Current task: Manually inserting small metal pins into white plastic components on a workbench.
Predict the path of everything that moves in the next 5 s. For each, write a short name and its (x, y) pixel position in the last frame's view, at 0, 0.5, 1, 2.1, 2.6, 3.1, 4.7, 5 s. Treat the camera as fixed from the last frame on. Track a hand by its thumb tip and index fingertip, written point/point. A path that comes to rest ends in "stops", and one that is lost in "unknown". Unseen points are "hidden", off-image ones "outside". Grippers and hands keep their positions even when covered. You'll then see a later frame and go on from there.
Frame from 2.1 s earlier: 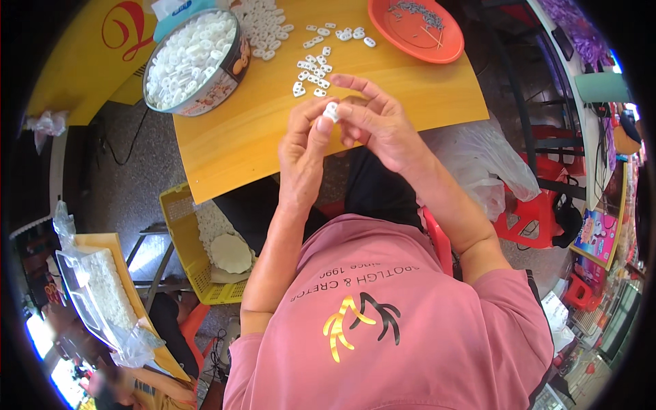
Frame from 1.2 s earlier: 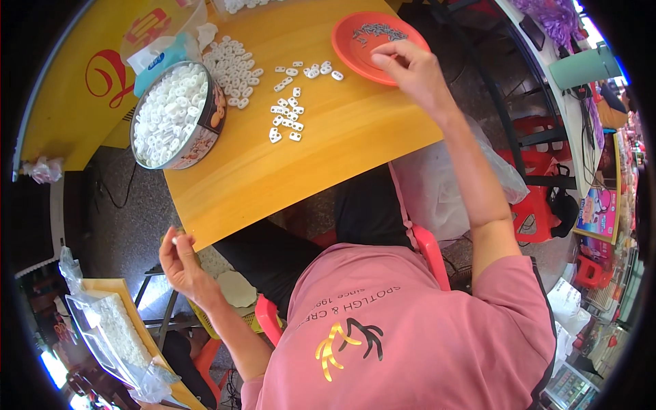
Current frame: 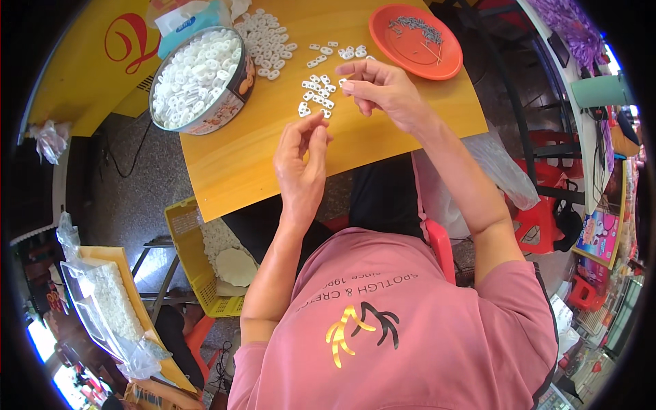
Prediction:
white plastic base piece: (343, 83) (357, 108) (352, 114) (342, 120) (339, 129) (339, 130) (354, 128) (359, 123)
left hand: (322, 132)/(323, 119) (353, 120)/(352, 109) (347, 120)/(347, 112) (341, 125)/(342, 121) (339, 134)/(339, 128) (340, 135)/(340, 131) (355, 132)/(354, 133) (357, 128)/(356, 128)
right hand: (348, 83)/(341, 82) (370, 108)/(360, 108) (426, 50)/(425, 47) (361, 113)/(350, 109) (358, 116)/(349, 119) (357, 117)/(350, 121) (370, 123)/(376, 121) (366, 126)/(372, 123)

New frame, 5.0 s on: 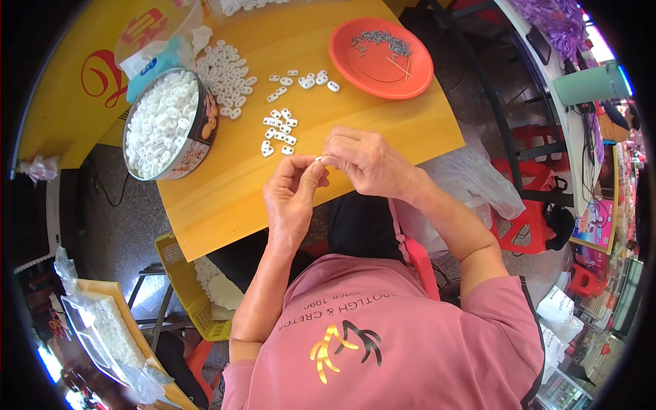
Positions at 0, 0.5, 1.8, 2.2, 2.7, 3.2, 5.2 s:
white plastic base piece: (320, 160) (319, 150) (289, 163) (289, 164) (300, 165) (297, 168) (206, 240)
white oval plastic cover: (308, 83) (308, 83) (298, 143) (304, 168) (305, 160) (307, 159) (206, 238)
left hand: (319, 163)/(319, 162) (318, 154)/(320, 154) (287, 168)/(289, 162) (287, 172)/(290, 163) (298, 171)/(301, 168) (295, 171)/(299, 170) (216, 238)/(204, 221)
right hand: (328, 161)/(334, 157) (330, 152)/(334, 148) (309, 135)/(299, 133) (317, 160)/(318, 157) (321, 156)/(325, 153) (321, 159)/(316, 145) (313, 137)/(307, 123)

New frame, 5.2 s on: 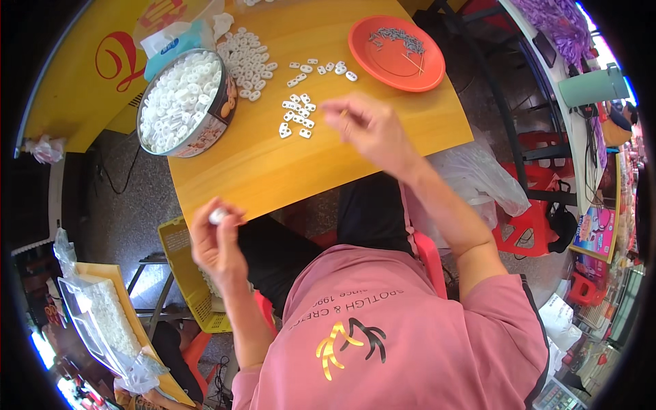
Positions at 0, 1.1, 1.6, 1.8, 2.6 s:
white plastic base piece: (300, 78) (300, 78) (296, 81) (303, 104) (337, 132)
left hand: (228, 217)/(216, 198) (283, 194)/(277, 178) (296, 173)/(294, 157) (298, 144)/(297, 130) (329, 139)/(329, 136)
right hand: (331, 121)/(326, 108) (311, 81)/(316, 78) (305, 80)/(308, 74) (309, 109)/(311, 106) (387, 48)/(387, 45)

